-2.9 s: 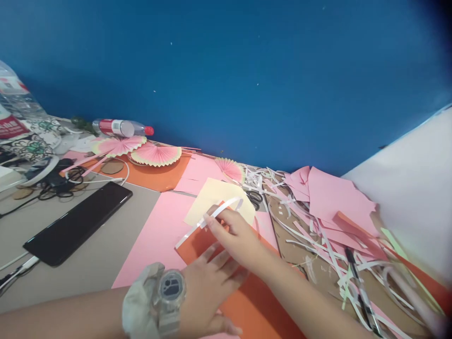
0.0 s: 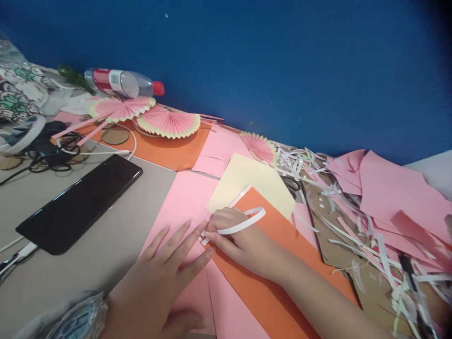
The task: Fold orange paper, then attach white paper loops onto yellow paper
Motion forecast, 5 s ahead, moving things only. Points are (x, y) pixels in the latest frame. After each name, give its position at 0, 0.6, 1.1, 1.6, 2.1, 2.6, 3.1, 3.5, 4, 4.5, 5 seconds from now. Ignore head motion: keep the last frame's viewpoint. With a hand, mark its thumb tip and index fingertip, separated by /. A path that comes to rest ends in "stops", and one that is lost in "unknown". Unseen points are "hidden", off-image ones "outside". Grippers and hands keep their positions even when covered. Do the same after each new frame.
orange paper sheet: (275, 273) (271, 261) (270, 261) (271, 263) (271, 264) (270, 264) (269, 264) (269, 262) (270, 265) stops
left hand: (199, 307)/(215, 250) (196, 304)/(209, 250) (196, 299)/(210, 253) (201, 303)/(209, 249) (203, 304)/(207, 248) (203, 296)/(205, 245) (195, 292)/(199, 245) (200, 292)/(203, 245) stops
right hand: (207, 231)/(211, 244) (207, 230)/(210, 241) (208, 230)/(212, 242) (209, 231)/(212, 241) (208, 230)/(212, 240) (209, 230)/(213, 239) (208, 231)/(216, 240) (209, 230)/(215, 240) (216, 236)/(214, 241) (212, 236)/(216, 241) (210, 236)/(213, 242)

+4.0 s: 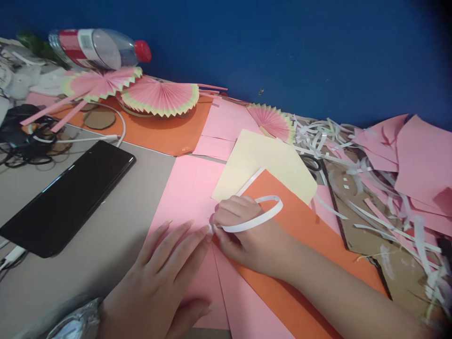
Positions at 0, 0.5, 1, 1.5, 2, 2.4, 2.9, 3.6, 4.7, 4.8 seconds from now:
orange paper sheet: (292, 262) (294, 264) (295, 265) (298, 270) (297, 275) (298, 277) (300, 281) (292, 279) (289, 267) (289, 268)
white paper strip: (268, 215) (268, 215) (266, 216) (264, 217) (265, 217) (269, 226) (265, 209) (274, 213) (281, 224) (282, 224)
left hand: (212, 293)/(211, 241) (210, 292)/(210, 243) (211, 292)/(210, 240) (211, 291)/(214, 239) (208, 301)/(212, 242) (210, 303)/(212, 238) (212, 300)/(213, 238) (211, 297)/(213, 236) stops
right hand: (225, 229)/(223, 234) (220, 228)/(224, 234) (218, 228)/(221, 235) (220, 228)/(223, 235) (210, 234)/(219, 235) (225, 220)/(227, 231) (217, 218)/(226, 223) (224, 226)/(234, 230) (228, 210)/(232, 216) (228, 209)/(232, 215)

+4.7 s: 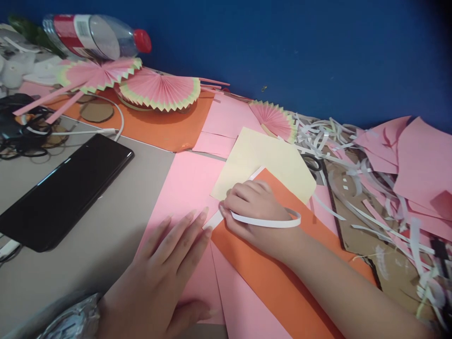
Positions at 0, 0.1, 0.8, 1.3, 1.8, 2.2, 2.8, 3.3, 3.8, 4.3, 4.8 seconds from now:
orange paper sheet: (286, 266) (286, 267) (300, 281) (289, 271) (280, 256) (279, 250) (278, 250) (277, 250) (278, 254) (283, 268) (298, 285)
white paper strip: (280, 223) (281, 223) (281, 221) (276, 191) (282, 191) (273, 181) (284, 196) (285, 198) (280, 190) (273, 187) (284, 188)
left hand: (207, 292)/(212, 234) (207, 291)/(212, 234) (228, 288)/(227, 218) (228, 286)/(225, 217) (230, 283)/(223, 218) (225, 279)/(224, 219) (225, 273)/(226, 214) (223, 277)/(227, 215) (221, 281)/(223, 217) (230, 271)/(236, 209) (234, 276)/(233, 212)
right hand: (227, 208)/(231, 214) (227, 207)/(231, 213) (230, 210)/(233, 213) (240, 203)/(236, 207) (247, 198)/(240, 203) (248, 189)/(240, 202) (239, 193)/(243, 202) (240, 195)/(245, 202) (238, 193)/(242, 203) (238, 196)/(242, 201) (243, 197)/(246, 201)

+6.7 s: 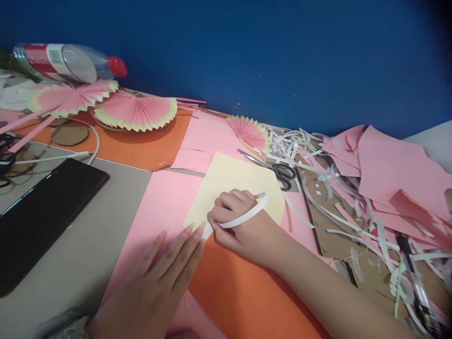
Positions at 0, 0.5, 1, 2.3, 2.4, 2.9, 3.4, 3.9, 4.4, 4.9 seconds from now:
orange paper sheet: (249, 287) (249, 290) (250, 290) (254, 297) (254, 298) (253, 320) (243, 313) (239, 303) (237, 301) (244, 325)
white paper strip: (251, 212) (249, 206) (251, 202) (253, 196) (253, 197) (238, 212) (243, 218) (251, 220) (258, 241) (239, 213)
pale yellow paper sheet: (237, 185) (237, 185) (237, 185) (237, 185) (237, 185) (221, 194) stops
left hand: (201, 321)/(203, 247) (203, 325)/(203, 246) (205, 325)/(203, 245) (205, 329)/(205, 248) (205, 330)/(205, 249) outside/(208, 263) (211, 306)/(210, 241) (211, 315)/(210, 244) (209, 317)/(211, 245) (211, 322)/(211, 247)
right hand: (219, 220)/(221, 225) (221, 216)/(221, 220) (225, 213)/(223, 217) (225, 208)/(223, 211) (226, 208)/(224, 211) (214, 230)/(210, 237) (213, 231)/(211, 235) (215, 230)/(214, 233) (222, 230)/(213, 237) (216, 236)/(208, 237)

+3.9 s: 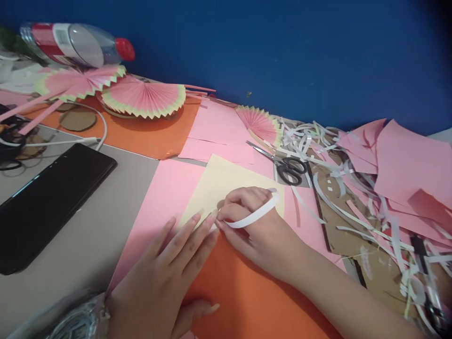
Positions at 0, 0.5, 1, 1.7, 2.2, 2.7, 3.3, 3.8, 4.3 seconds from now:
orange paper sheet: (247, 292) (245, 290) (251, 313) (250, 301) stops
white paper strip: (261, 212) (267, 233) (249, 204) (242, 197) (243, 190) (244, 192) (242, 191) (245, 186) (246, 188)
right hand: (223, 220)/(222, 223) (230, 221)/(221, 227) (223, 227)/(215, 227) (225, 223)/(220, 225) (224, 216)/(231, 225) (224, 216)/(225, 221) (227, 216)/(228, 224) (228, 211)/(224, 212) (229, 209)/(225, 213)

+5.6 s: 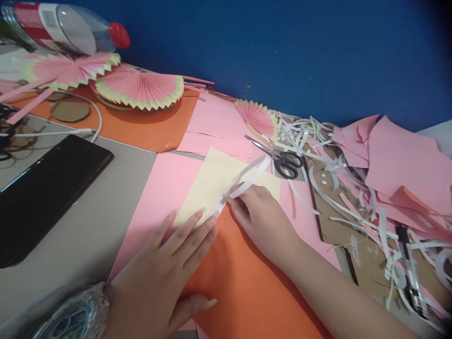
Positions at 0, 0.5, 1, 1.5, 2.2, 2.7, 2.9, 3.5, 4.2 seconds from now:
orange paper sheet: (247, 285) (248, 285) (248, 286) (248, 286) (249, 286) (252, 286) (256, 289) (282, 309) (285, 297)
white paper strip: (250, 180) (250, 179) (250, 177) (249, 174) (248, 172) (255, 170) (256, 169) (273, 175) (277, 171)
right hand: (232, 198)/(227, 200) (232, 197)/(227, 199) (233, 194)/(229, 197) (234, 193)/(230, 197) (235, 192)/(232, 195) (240, 188)/(236, 190) (241, 188)/(243, 193) (262, 195)/(255, 197) (267, 186)/(264, 193)

